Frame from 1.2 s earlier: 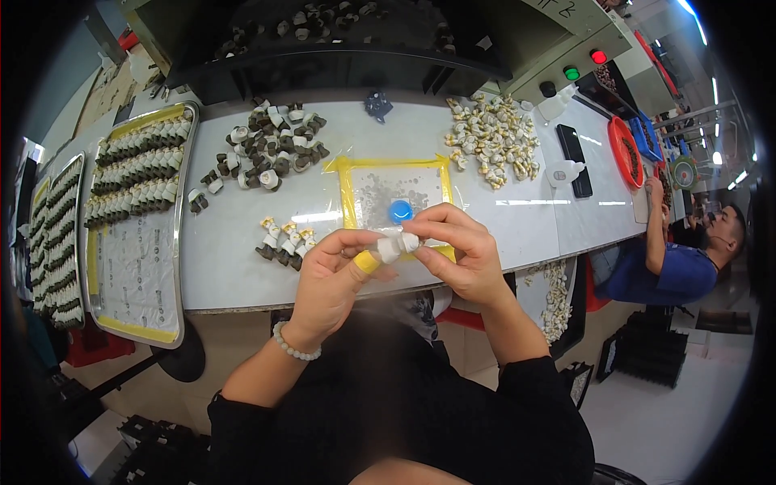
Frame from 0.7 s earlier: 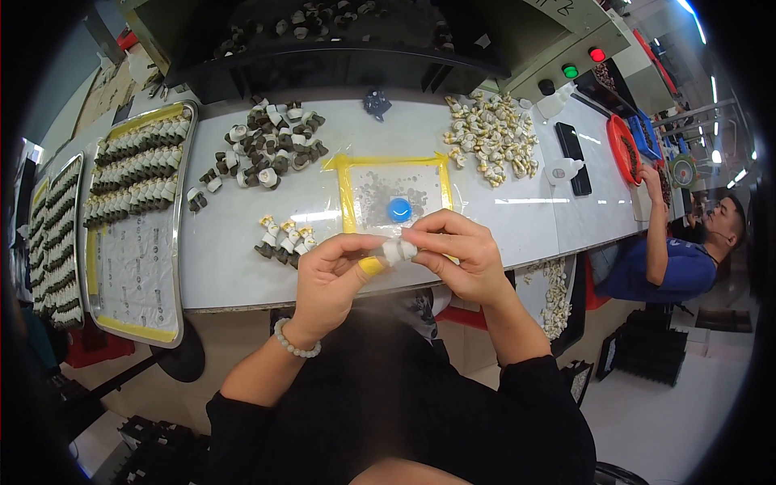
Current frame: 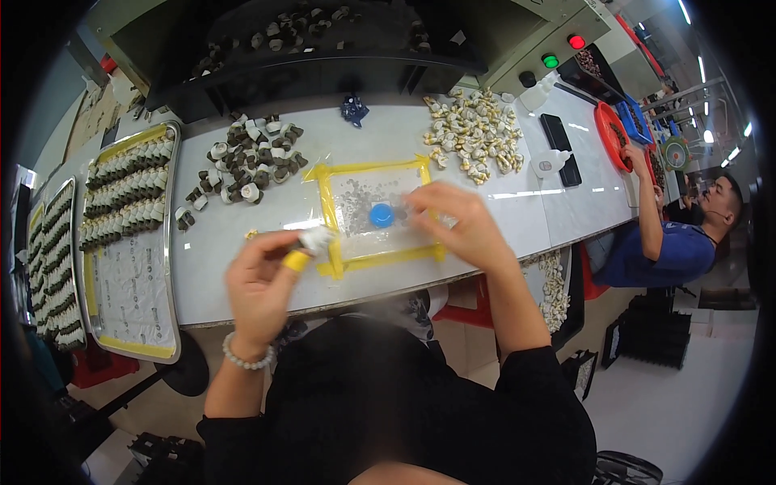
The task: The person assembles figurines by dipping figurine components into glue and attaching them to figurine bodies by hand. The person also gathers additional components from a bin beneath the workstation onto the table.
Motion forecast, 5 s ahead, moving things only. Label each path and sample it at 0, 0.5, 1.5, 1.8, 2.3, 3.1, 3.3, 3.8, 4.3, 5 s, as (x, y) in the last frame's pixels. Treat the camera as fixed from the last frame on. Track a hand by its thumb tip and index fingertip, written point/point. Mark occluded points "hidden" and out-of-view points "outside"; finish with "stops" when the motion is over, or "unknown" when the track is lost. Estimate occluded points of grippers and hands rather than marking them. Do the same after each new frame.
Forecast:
white and dark figurine body: (308, 245) (238, 262) hidden hidden (238, 257) stops
white and gold figurine head: (325, 234) (243, 239) stops
white and dark figurine body: (184, 218) (184, 218) (244, 236) (295, 241) (342, 244) (361, 252) (353, 257) (211, 258) (226, 255) hidden
white and gold figurine head: hidden (451, 170) (412, 200) (387, 212) (397, 213) (376, 246) (367, 251) (216, 240) (227, 234) (230, 231)
left hand: (299, 260)/(295, 237) (240, 273)/(233, 252) (231, 243)/(228, 223) (288, 251)/(286, 224) (334, 258)/(330, 233) (351, 262)/(351, 242) (342, 266)/(339, 247) (216, 271)/(205, 254) (241, 274)/(230, 246) (239, 270)/(238, 246)
right hand: (420, 218)/(410, 197) (441, 177)/(445, 163) (425, 206)/(416, 190) (399, 217)/(389, 203) (404, 219)/(392, 202) (382, 254)/(368, 232) (372, 259)/(357, 239) (330, 262)/(311, 234) (309, 266)/(281, 247) (304, 270)/(275, 252)

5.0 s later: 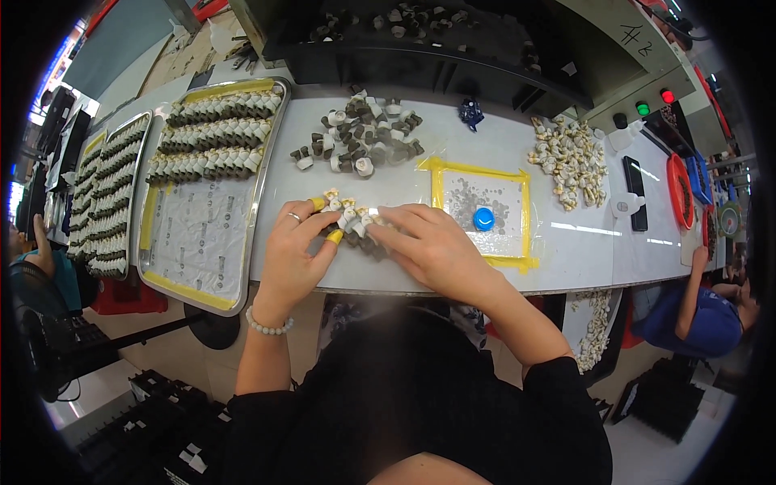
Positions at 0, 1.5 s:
left hand: (330, 238)/(335, 215) (383, 259)/(360, 220)
right hand: (397, 254)/(376, 229) (421, 265)/(410, 249)

